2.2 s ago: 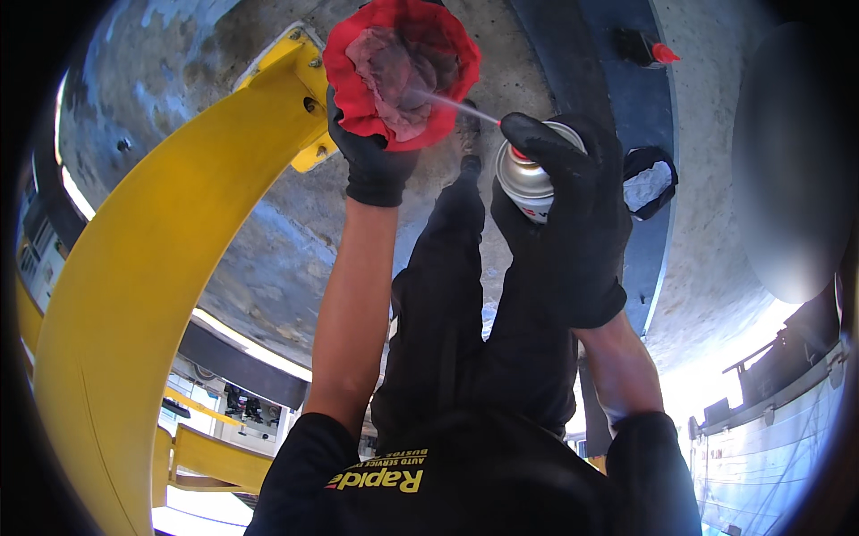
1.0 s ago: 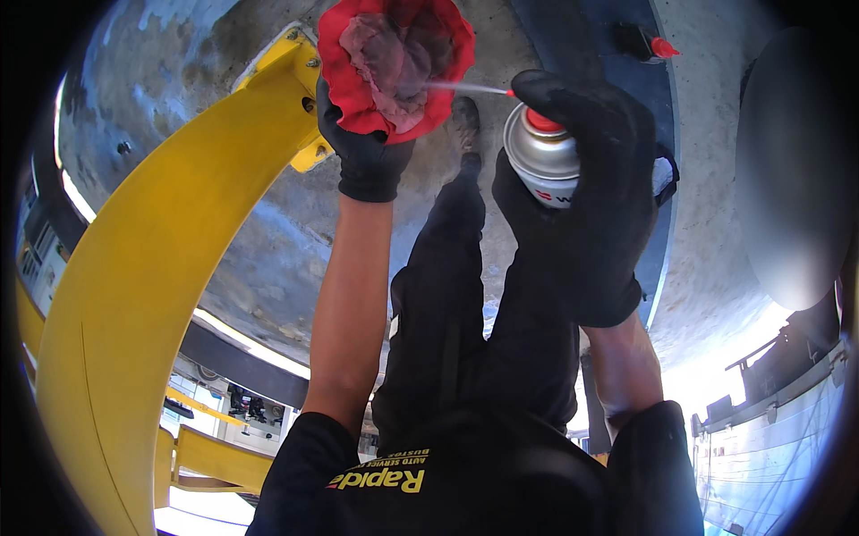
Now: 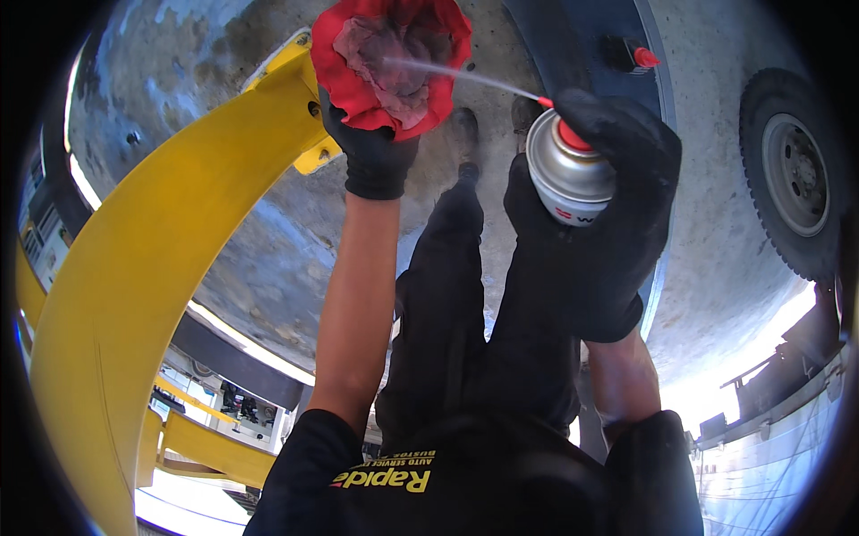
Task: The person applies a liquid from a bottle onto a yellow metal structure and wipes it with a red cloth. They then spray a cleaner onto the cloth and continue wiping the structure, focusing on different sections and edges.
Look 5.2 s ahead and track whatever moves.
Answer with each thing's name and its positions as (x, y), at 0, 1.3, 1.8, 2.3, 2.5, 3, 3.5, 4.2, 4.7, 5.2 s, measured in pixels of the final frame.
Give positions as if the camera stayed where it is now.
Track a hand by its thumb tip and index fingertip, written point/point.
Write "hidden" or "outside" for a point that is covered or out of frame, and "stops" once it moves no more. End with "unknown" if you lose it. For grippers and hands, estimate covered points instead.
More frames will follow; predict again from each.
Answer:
red and black cloth: (391, 62) (438, 81) (431, 81) (453, 76) (451, 72) (436, 67) (401, 70) (353, 191) (368, 169) (288, 177)
aerosol spray can with red top: (569, 166) (575, 182) (595, 192) (623, 188) (605, 176) (615, 168) (686, 159) outside (565, 48) (565, 48)
black bottle with red nozzle: (625, 55) (625, 55) (625, 55) (625, 55) (625, 55) (625, 55) (625, 55) (625, 55) (642, 96) (721, 4)
left hand: (329, 72)/(352, 36) (366, 48)/(438, 12) (361, 56)/(419, 7) (378, 44)/(438, 9) (383, 36)/(440, 8) (379, 36)/(432, 2) (399, 84)/(355, 44) (301, 189)/(298, 151) (397, 160)/(313, 157) (257, 244)/(230, 184)
right hand: (525, 167)/(554, 111) (554, 196)/(601, 142) (573, 200)/(623, 158) (619, 192)/(687, 154) (598, 176)/(648, 130) (577, 179)/(618, 131) (645, 154)/(720, 116) outside (635, 104)/(650, 93) (698, 8)/outside

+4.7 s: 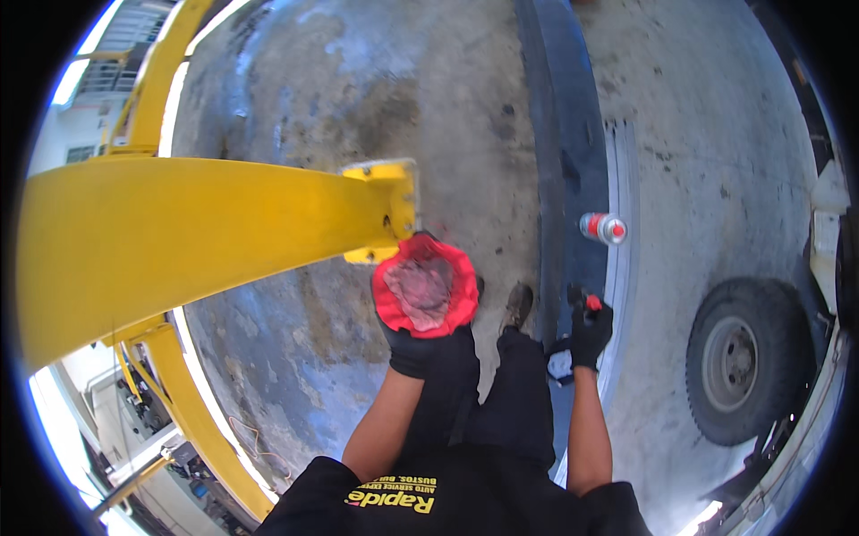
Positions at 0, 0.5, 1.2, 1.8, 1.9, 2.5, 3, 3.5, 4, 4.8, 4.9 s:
red and black cloth: (424, 285) (410, 269) (383, 311) (346, 248) (351, 227) (337, 266) (356, 319) (348, 313) (348, 293) (352, 288) (356, 303)
black bottle with red nozzle: (585, 300) (626, 258) (616, 173) (475, 133) (471, 138) (303, 143) (285, 167) (295, 171) (309, 192) (362, 385) (369, 386)
left hand: (441, 289)/(400, 261) (370, 286)/(382, 251) (382, 354)/(354, 332) (356, 239)/(345, 249) (356, 223)/(342, 236) (339, 258)/(320, 271) (355, 311)/(346, 331) (346, 305)/(338, 326) (351, 283)/(341, 305) (353, 288)/(350, 313) (358, 306)/(357, 330)
right hand: (580, 304)/(593, 299) (616, 257)/(628, 244) (615, 167)/(621, 154) (480, 128)/(473, 115) (468, 128)/(459, 115) (314, 134)/(292, 130) (293, 152)/(268, 163) (303, 156)/(279, 169) (312, 182)/(296, 190) (368, 392)/(355, 386) (379, 392)/(365, 386)

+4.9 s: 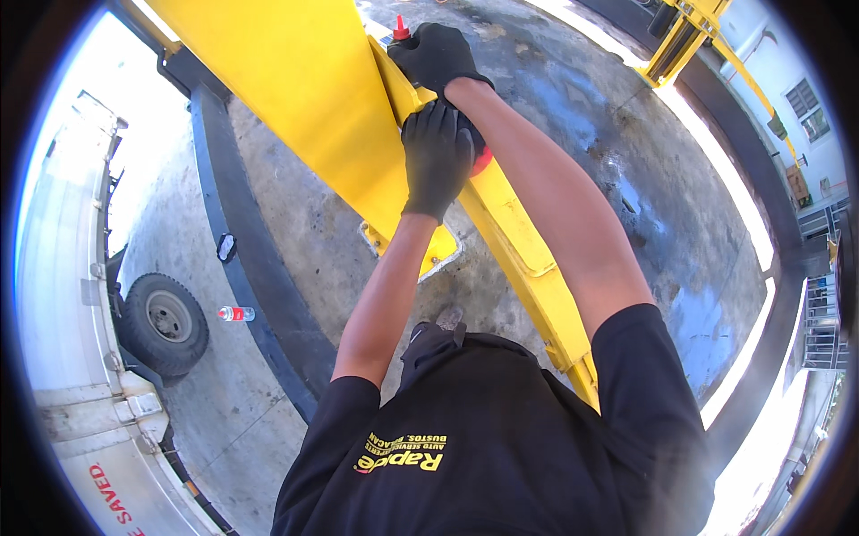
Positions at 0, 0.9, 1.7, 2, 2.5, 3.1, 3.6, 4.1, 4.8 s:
red and black cloth: (468, 139) (499, 164) (547, 249) (543, 239) (581, 329) (598, 312) (554, 300) (562, 297) (567, 291)
black bottle with red nozzle: (404, 48) (416, 62) stops
left hand: (464, 136)/(451, 107) (497, 178)/(514, 150) (539, 245)/(559, 225) (539, 242)/(552, 219) (569, 331)/(585, 304) (559, 320)/(575, 288) (548, 207)/(567, 187) (552, 220)/(571, 206) (556, 225)/(570, 208)
right hand: (388, 47)/(409, 48) (622, 233)/(620, 226) (608, 270)/(617, 257) (627, 275)/(632, 261) (665, 310)/(670, 295) (566, 339)/(582, 310) (529, 306)/(537, 297) (563, 302)/(570, 302) (556, 264)/(563, 263)

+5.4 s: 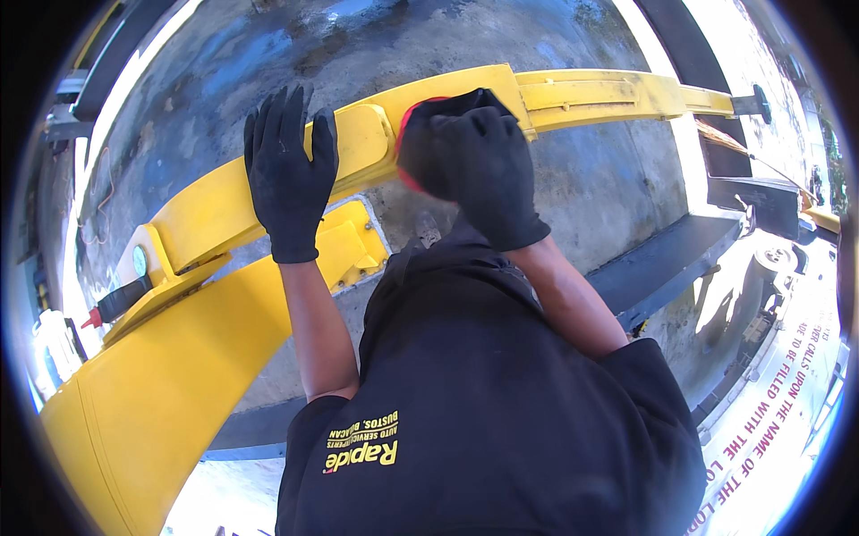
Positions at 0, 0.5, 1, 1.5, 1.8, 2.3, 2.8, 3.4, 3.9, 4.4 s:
red and black cloth: (450, 137) (439, 102) (406, 108) (472, 151) (473, 153) (489, 145) (461, 163) (378, 187) (356, 195) (407, 175)
left hand: (320, 115)/(306, 90) (326, 116)/(310, 92) (333, 112)/(313, 89) (319, 115)/(312, 87) (317, 120)/(313, 93) (320, 121)/(316, 93) (318, 119)/(315, 91) (302, 163)/(309, 131) (323, 272)/(330, 262) (312, 287)/(323, 277)
right hand: (450, 129)/(450, 116) (420, 90)/(420, 80) (381, 101)/(388, 93) (438, 177)/(435, 168) (440, 172)/(445, 161) (482, 148)/(499, 145) (473, 155)/(489, 161) (384, 190)/(385, 186) (355, 212)/(345, 208) (394, 190)/(387, 191)

